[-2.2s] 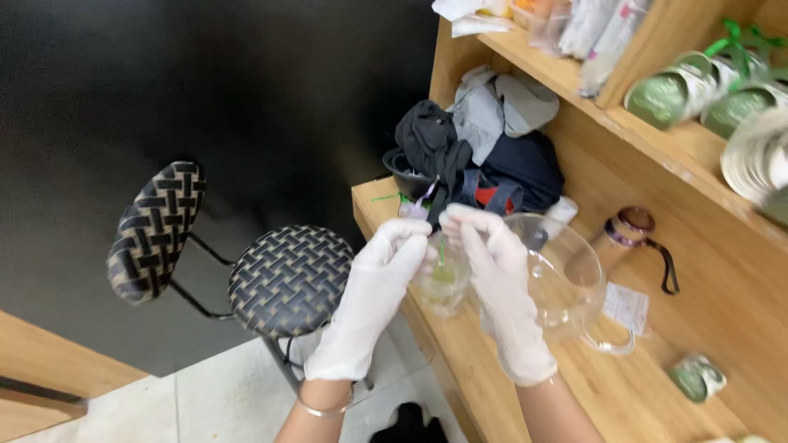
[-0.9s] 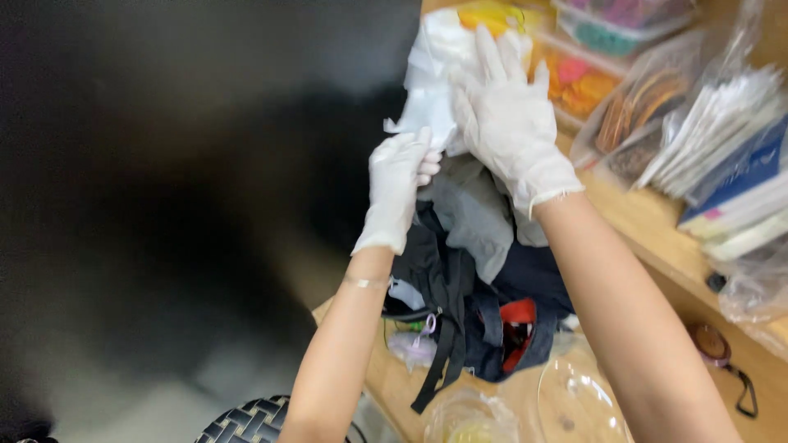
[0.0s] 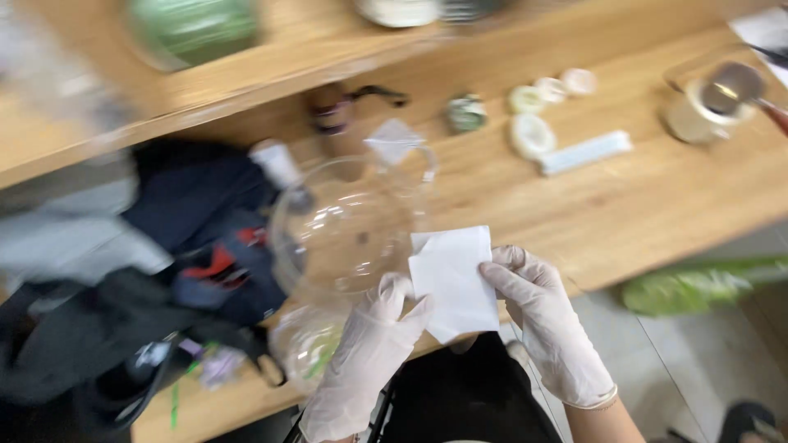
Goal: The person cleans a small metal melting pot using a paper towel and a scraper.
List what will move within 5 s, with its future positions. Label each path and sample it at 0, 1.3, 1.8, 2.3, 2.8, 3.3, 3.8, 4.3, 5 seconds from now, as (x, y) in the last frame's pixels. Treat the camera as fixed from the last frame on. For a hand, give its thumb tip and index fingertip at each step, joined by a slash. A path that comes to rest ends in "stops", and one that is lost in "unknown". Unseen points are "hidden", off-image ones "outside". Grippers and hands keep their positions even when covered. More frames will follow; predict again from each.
white paper towel: (454, 281) outside outside outside outside stops
small metal melting pot with wooden handle: (731, 89) (731, 89) (731, 89) (740, 117) (741, 125) (740, 127) (738, 128) (737, 131) (725, 138)
left hand: (430, 307)/(409, 298) outside/(777, 224) outside (772, 142)/(752, 146) (770, 153)/(752, 161) (765, 157)/(747, 164) (763, 159)/(745, 165) (761, 164)/(746, 170) (747, 173)/(734, 178)
right hand: (486, 268)/(483, 269) outside outside outside outside outside outside stops

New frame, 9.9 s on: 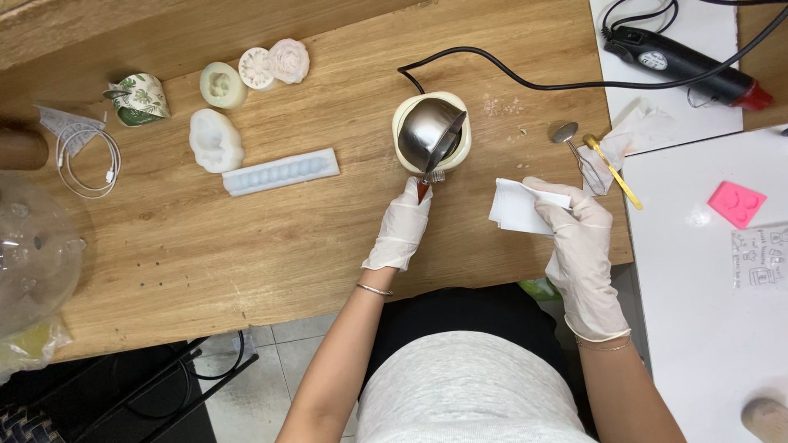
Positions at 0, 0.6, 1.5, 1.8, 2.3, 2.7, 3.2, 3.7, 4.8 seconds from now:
white paper towel: (523, 206) (524, 206) (519, 207) (519, 206) (513, 197) (459, 106) (430, 105) (432, 115) (424, 123)
small metal melting pot with wooden handle: (431, 134) (430, 132) (427, 132) (425, 129) (419, 123) (423, 122) (425, 123) (432, 121) (433, 121)
left hand: (430, 190)/(422, 190) (432, 188)/(423, 185) (433, 187)/(425, 187) (434, 187)/(428, 189) (436, 186)/(437, 185) (439, 186)/(440, 185) (438, 186)/(438, 185) (439, 186)/(434, 184) (448, 184)/(444, 193)
right hand: (540, 203)/(534, 185) (540, 204)/(534, 184) (535, 203)/(529, 184) (533, 203)/(528, 184) (528, 194)/(530, 169) (470, 139)/(451, 127) (433, 120)/(424, 101) (442, 119)/(442, 113) (418, 126)/(415, 109)

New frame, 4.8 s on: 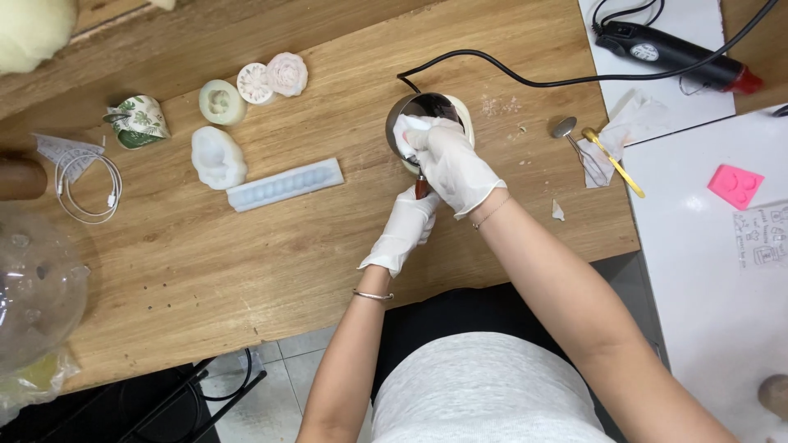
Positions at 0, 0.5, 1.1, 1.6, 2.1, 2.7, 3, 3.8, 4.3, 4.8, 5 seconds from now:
white paper towel: (414, 132) (451, 136) (489, 174) (473, 199) (464, 183) (475, 141) (412, 121) (413, 128) (423, 132) (419, 143) (418, 143)
left hand: (440, 191)/(437, 199) (448, 186)/(455, 193) (407, 199)/(394, 178) (441, 217)/(450, 191) (444, 199)/(435, 188) (424, 200)/(414, 181) (423, 193)/(393, 176) (420, 192)/(413, 198) (418, 193)/(408, 199) stops
right hand: (408, 134)/(404, 118) (464, 137)/(445, 117) (510, 178)/(498, 148) (499, 195)/(487, 171) (473, 189)/(484, 165) (477, 148)/(481, 128) (419, 122)/(410, 114) (425, 153)/(411, 153) (437, 144)/(436, 139) (417, 148)/(413, 149) (416, 151)/(407, 147)

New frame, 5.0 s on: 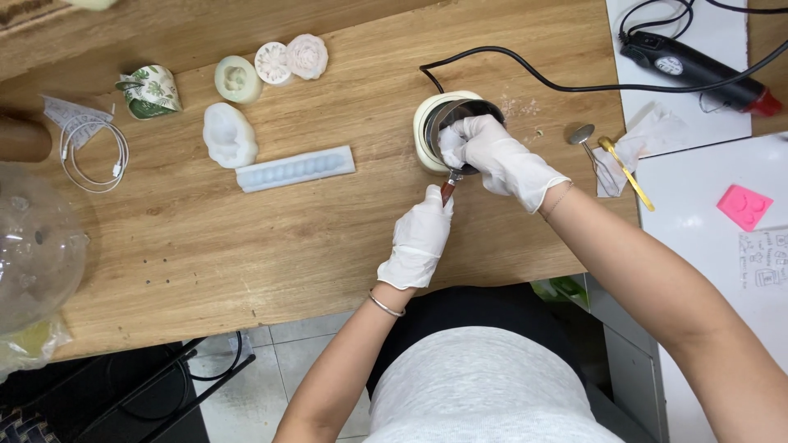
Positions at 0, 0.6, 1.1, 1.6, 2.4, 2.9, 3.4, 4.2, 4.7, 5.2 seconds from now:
white paper towel: (452, 145) (509, 144) (499, 178) (491, 181) (485, 173) (484, 163) (500, 164) (436, 136) (446, 124) (457, 144)
left hand: (450, 200)/(436, 203) (454, 194)/(433, 198) (500, 213)/(481, 180) (474, 193)/(465, 169) (471, 189)/(465, 177) (480, 202)/(474, 173) (452, 204)/(487, 184) (446, 195)/(439, 206) (437, 192)/(423, 199) (443, 194)/(428, 199)
right hand: (449, 153)/(441, 148) (513, 162)/(501, 125) (512, 187)/(510, 159) (518, 185)/(505, 171) (490, 181)/(501, 155) (491, 193)/(492, 159) (499, 189)/(504, 165) (447, 150)/(442, 139) (450, 128)/(457, 123) (461, 145)/(458, 142)

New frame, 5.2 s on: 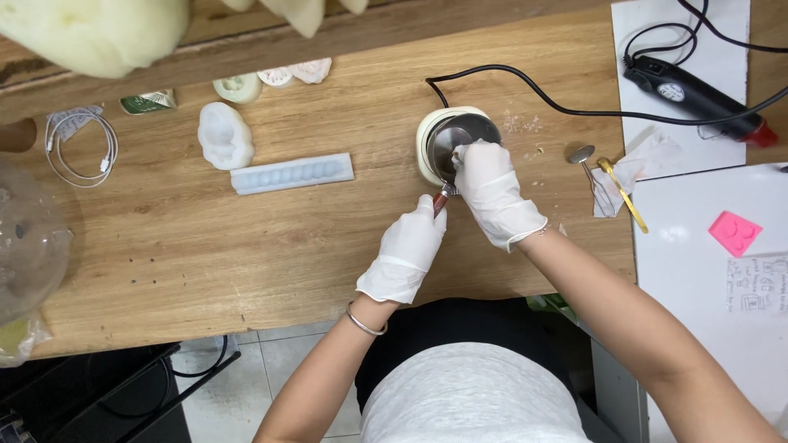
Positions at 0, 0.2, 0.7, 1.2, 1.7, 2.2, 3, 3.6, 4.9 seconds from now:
white paper towel: (459, 156) (457, 128) (466, 144) (457, 164) (477, 152) (493, 154) (468, 174) (536, 199) (527, 200)
small metal melting pot with wooden handle: (465, 148) (465, 147) (473, 159) (469, 153) (463, 148) (465, 150) (465, 145) (455, 139) (452, 137)
left hand: (442, 210)/(427, 213) (441, 210)/(426, 212) (436, 211)/(422, 212) (438, 211)/(423, 216) (436, 208)/(419, 210) (441, 202)/(426, 204) (422, 196)/(412, 204) (435, 196)/(408, 205) (434, 197)/(411, 204)
right hand: (463, 159)/(460, 155) (456, 147)/(447, 141) (471, 160)/(473, 149) (454, 170)/(450, 163) (488, 164)/(478, 144) (506, 159)/(494, 147) (475, 172)/(468, 164) (544, 210)/(546, 194) (537, 209)/(538, 195)

